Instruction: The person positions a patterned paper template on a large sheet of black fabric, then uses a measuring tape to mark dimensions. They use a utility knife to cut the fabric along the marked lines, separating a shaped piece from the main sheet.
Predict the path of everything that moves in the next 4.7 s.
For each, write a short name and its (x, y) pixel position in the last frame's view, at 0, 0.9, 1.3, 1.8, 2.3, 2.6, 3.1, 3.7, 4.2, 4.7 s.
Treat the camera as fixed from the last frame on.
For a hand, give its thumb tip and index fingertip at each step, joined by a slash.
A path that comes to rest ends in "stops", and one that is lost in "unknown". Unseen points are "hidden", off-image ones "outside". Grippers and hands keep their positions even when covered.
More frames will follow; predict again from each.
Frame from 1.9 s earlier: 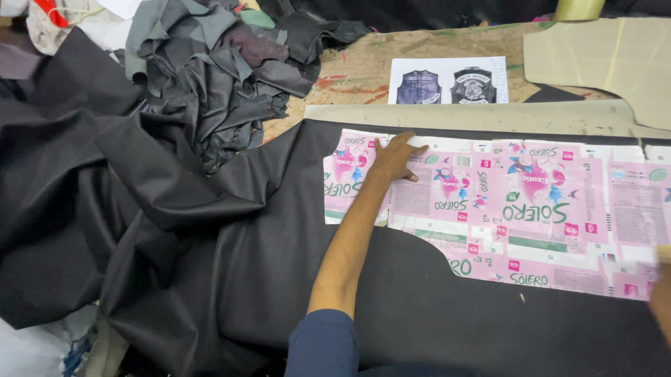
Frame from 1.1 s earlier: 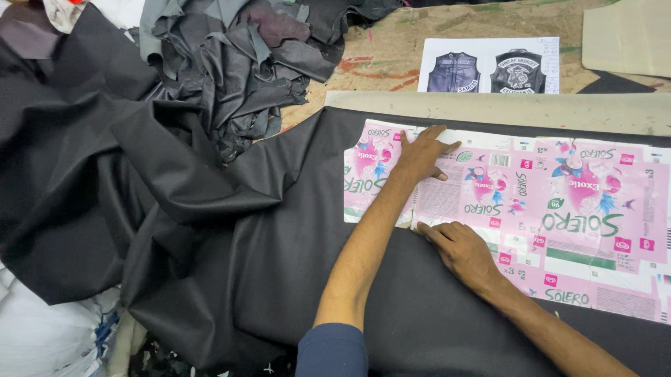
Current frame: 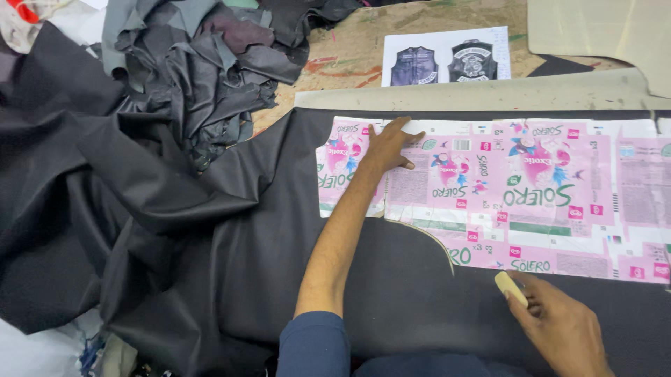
pink Solero paper template: (497, 197) (505, 191) (508, 191) (513, 194) (520, 194) (522, 195) (517, 192) (520, 192) stops
yellow tailor's chalk: (511, 288) outside outside outside (539, 273) (469, 269) (521, 274) outside hidden hidden
right hand: (508, 299)/(517, 276) outside outside outside (561, 284)/(561, 268) (479, 278)/(471, 265) (543, 286)/(524, 270) outside unknown

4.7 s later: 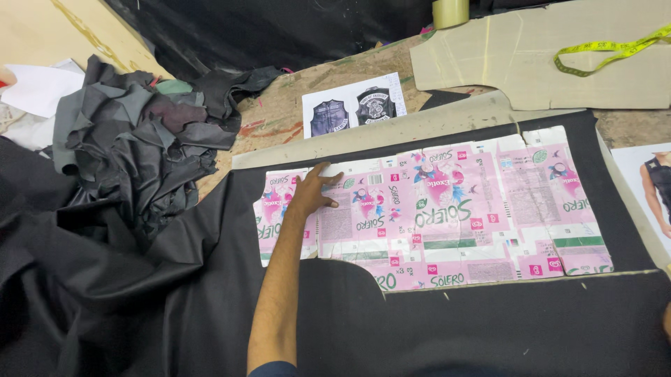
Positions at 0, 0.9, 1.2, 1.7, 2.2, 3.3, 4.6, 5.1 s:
pink Solero paper template: (428, 212) (430, 212) (430, 218) (427, 222) (418, 217) (385, 214) (372, 218) (365, 217)
left hand: (339, 210)/(346, 173) (341, 210)/(349, 171) (340, 211)/(351, 171) (342, 208)/(332, 179) (332, 200)/(319, 178) (299, 201)/(301, 178) (258, 196)/(240, 165) (249, 195)/(248, 168)
right hand: (644, 272)/(648, 264) (581, 272)/(603, 257) (579, 270)/(602, 258) (585, 270)/(597, 257) (466, 171)/(507, 137) (328, 208)/(343, 176) (284, 216)/(291, 186) (249, 228)/(261, 194)

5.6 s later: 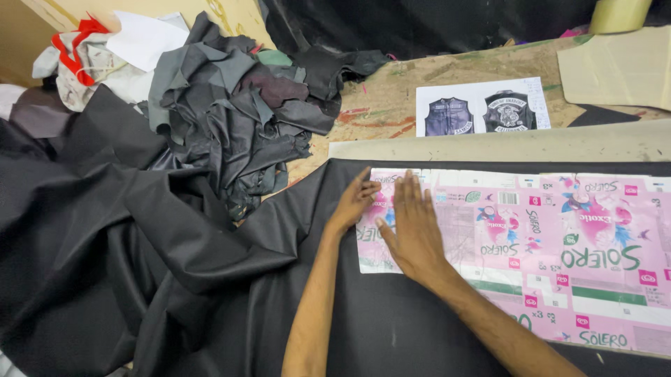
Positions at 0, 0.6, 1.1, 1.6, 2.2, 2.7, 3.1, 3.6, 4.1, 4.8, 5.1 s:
pink Solero paper template: (540, 251) (539, 255) (536, 251) (542, 243) (651, 167) (570, 94) (451, 81) (443, 96) stops
left hand: (385, 190)/(377, 151) (410, 208)/(409, 182) (395, 210)/(371, 189) (387, 230)/(372, 219) outside (388, 68)/(389, 25) (372, 134)/(347, 103) (442, 245)/(438, 219) (507, 326)/(494, 297) outside outside
right hand: (382, 226)/(404, 188) (414, 199)/(434, 168) (487, 259)/(488, 233) (582, 329)/(586, 279) (639, 343)/(669, 302) outside (532, 174)/(524, 132) outside outside outside outside

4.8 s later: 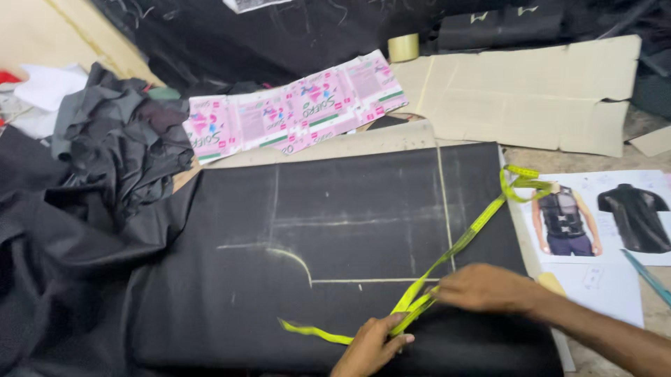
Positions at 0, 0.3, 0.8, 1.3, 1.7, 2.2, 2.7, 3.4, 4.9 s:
yellow measuring tape: (461, 243) (430, 276) (322, 249) (242, 290) (273, 241) (277, 215) (271, 211) (272, 214) (281, 213)
left hand: (409, 339)/(407, 313) (328, 335)/(325, 340) (305, 330)/(305, 322) (233, 273)/(236, 279) (296, 179)/(297, 177) (304, 160)/(303, 158) (306, 160)/(305, 156) (310, 165)/(307, 158) (314, 163)/(313, 149)
right hand: (455, 304)/(433, 293) (559, 230)/(547, 214) (378, 299)/(362, 264) (350, 344)/(352, 348) (347, 321)/(347, 325) (338, 307)/(339, 310) (330, 321)/(328, 297) (326, 304)/(327, 282) (319, 303)/(316, 287)

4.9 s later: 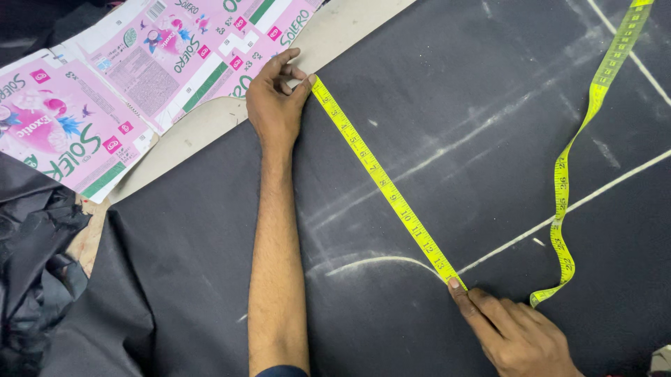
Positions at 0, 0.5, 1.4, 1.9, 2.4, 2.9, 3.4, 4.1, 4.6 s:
left hand: (313, 81)/(296, 53) (312, 82)/(286, 42) (315, 84)/(284, 42) (316, 85)/(278, 39) (316, 84)/(276, 37) (316, 84)/(277, 37) (316, 84)/(277, 36) (314, 86)/(271, 35) (311, 85)/(266, 33)
right hand: (480, 306)/(459, 285) (481, 311)/(459, 285) (470, 313)/(461, 289) (469, 317)/(460, 292) (469, 311)/(462, 296) (470, 312)/(465, 299) (480, 312)/(471, 306) (486, 313)/(466, 292) (473, 305)/(460, 282)

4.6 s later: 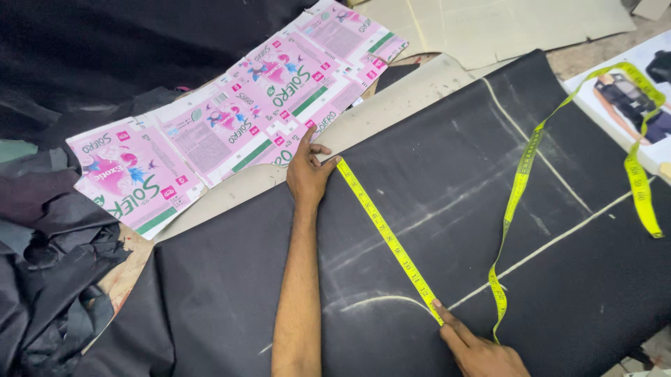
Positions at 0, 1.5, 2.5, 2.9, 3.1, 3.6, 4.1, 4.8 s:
yellow measuring tape: (401, 254) (649, 61) (661, 56) outside (662, 55) outside outside outside
left hand: (339, 162)/(312, 127) outside/(663, 211) outside outside outside outside/(659, 222) (658, 217)/(638, 202) (657, 218)/(613, 175)
right hand: (459, 346)/(447, 326) outside (628, 135)/(604, 118) (658, 141)/(634, 138) (635, 140)/(616, 133) outside outside outside

